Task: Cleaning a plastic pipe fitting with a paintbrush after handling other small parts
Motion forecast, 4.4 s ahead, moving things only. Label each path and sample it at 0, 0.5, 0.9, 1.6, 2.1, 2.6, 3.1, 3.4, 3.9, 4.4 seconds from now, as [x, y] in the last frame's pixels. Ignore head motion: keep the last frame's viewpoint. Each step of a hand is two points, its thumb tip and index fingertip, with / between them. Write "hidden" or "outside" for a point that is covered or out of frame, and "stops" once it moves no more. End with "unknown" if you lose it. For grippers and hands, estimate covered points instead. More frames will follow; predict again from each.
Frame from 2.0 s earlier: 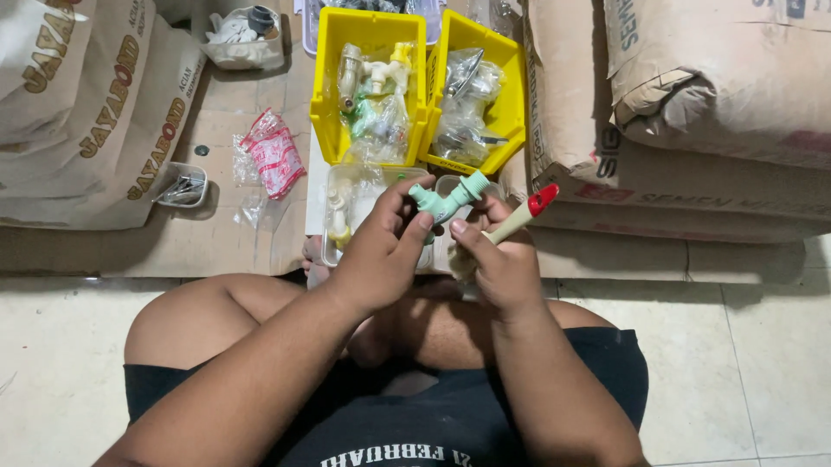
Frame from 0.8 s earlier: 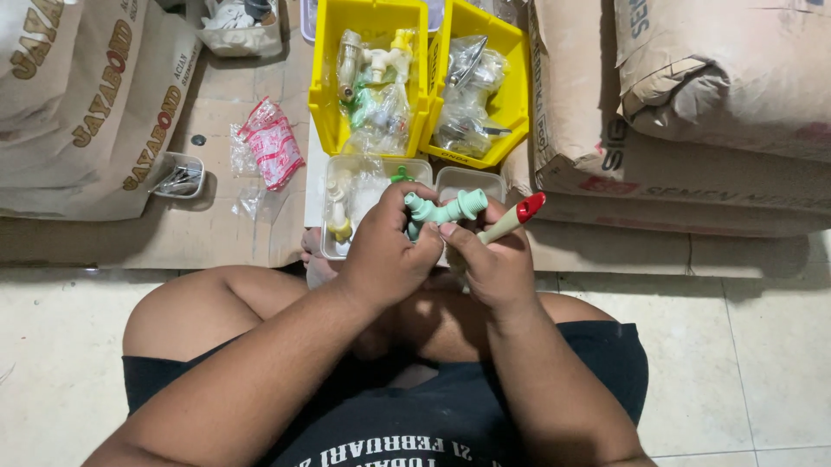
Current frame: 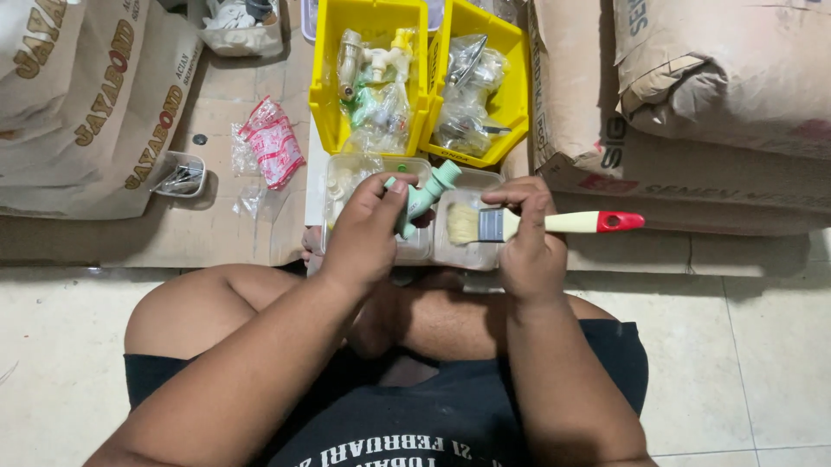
mint green plastic faucet fitting: [421, 198] [413, 195] [407, 195] [415, 203] [410, 205] [411, 206] [412, 214] [412, 216] [413, 214] [401, 194]
cream paintbrush with red tip: [543, 223] [502, 244] [500, 237] [505, 246] [519, 236] [535, 234] [531, 250] [529, 252] [528, 261] [526, 261]
left hand: [388, 183]/[404, 177] [397, 174]/[407, 183] [389, 171]/[401, 185] [385, 178]/[407, 198] [381, 181]/[403, 198] [377, 179]/[400, 200] [391, 177]/[407, 201] [387, 180]/[403, 204] [385, 181]/[397, 206] [388, 174]/[380, 184]
right hand: [550, 193]/[488, 204] [439, 244]/[465, 235] [439, 229]/[466, 225] [444, 251]/[465, 240] [459, 223]/[481, 221] [480, 216]/[500, 220] [471, 240]/[491, 236] [468, 239]/[491, 235] [460, 248]/[490, 244] [463, 241]/[490, 240]

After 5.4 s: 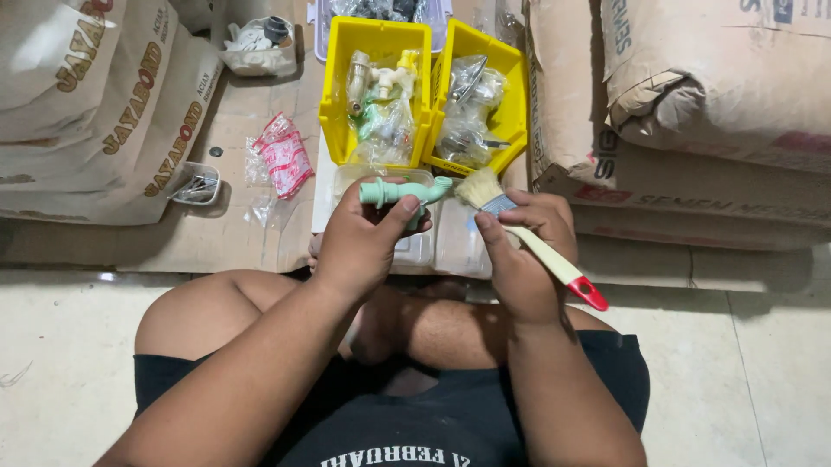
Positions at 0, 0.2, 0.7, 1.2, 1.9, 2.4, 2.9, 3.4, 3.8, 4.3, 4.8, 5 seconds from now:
mint green plastic faucet fitting: [406, 193] [409, 199] [414, 212] [412, 218] [424, 218] [414, 215] [429, 227] [418, 214] [415, 212] [419, 210] [428, 216] [416, 206]
cream paintbrush with red tip: [530, 241] [519, 242] [533, 236] [522, 241] [535, 237] [524, 256] [519, 249] [511, 262] [504, 263] [521, 235] stops
left hand: [417, 197]/[404, 182] [416, 204]/[404, 185] [424, 216]/[413, 199] [414, 229]/[426, 203] [414, 232]/[427, 209] [414, 229]/[420, 200] [433, 238]/[440, 212] [419, 229]/[420, 202] [414, 228]/[415, 193] [413, 221]/[420, 196] [420, 224]/[429, 203] [416, 213]/[422, 186]
right hand: [480, 212]/[506, 220] [462, 217]/[490, 222] [486, 209]/[510, 216] [466, 226]/[491, 224] [480, 220]/[503, 220] [464, 236]/[493, 238] [465, 225]/[494, 228] [456, 234]/[484, 239] [444, 247]/[472, 245] [465, 232]/[492, 213] [480, 222]/[503, 205] [473, 226]/[498, 211]

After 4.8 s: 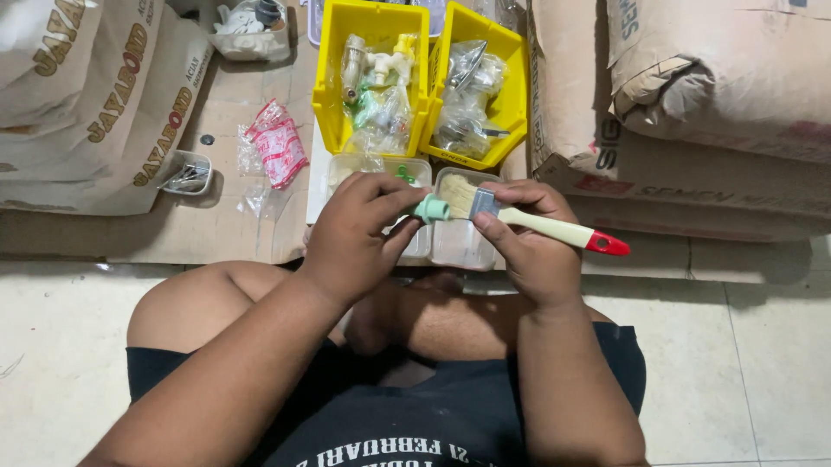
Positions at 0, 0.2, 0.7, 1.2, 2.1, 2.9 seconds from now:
mint green plastic faucet fitting: [426, 209] [414, 198] [406, 201] [409, 206] [408, 219] [413, 212]
cream paintbrush with red tip: [530, 222] [527, 228] [526, 225] [521, 234] [510, 240] [516, 234]
left hand: [418, 217]/[427, 195] [414, 206]/[420, 177] [418, 211]/[411, 186] [411, 217]/[418, 195] [409, 191]/[421, 189] [406, 211]/[431, 184]
right hand: [480, 215]/[504, 197] [472, 220]/[499, 204] [474, 212]/[495, 204] [469, 216]/[487, 211] [456, 225]/[475, 217] [462, 224]/[478, 216]

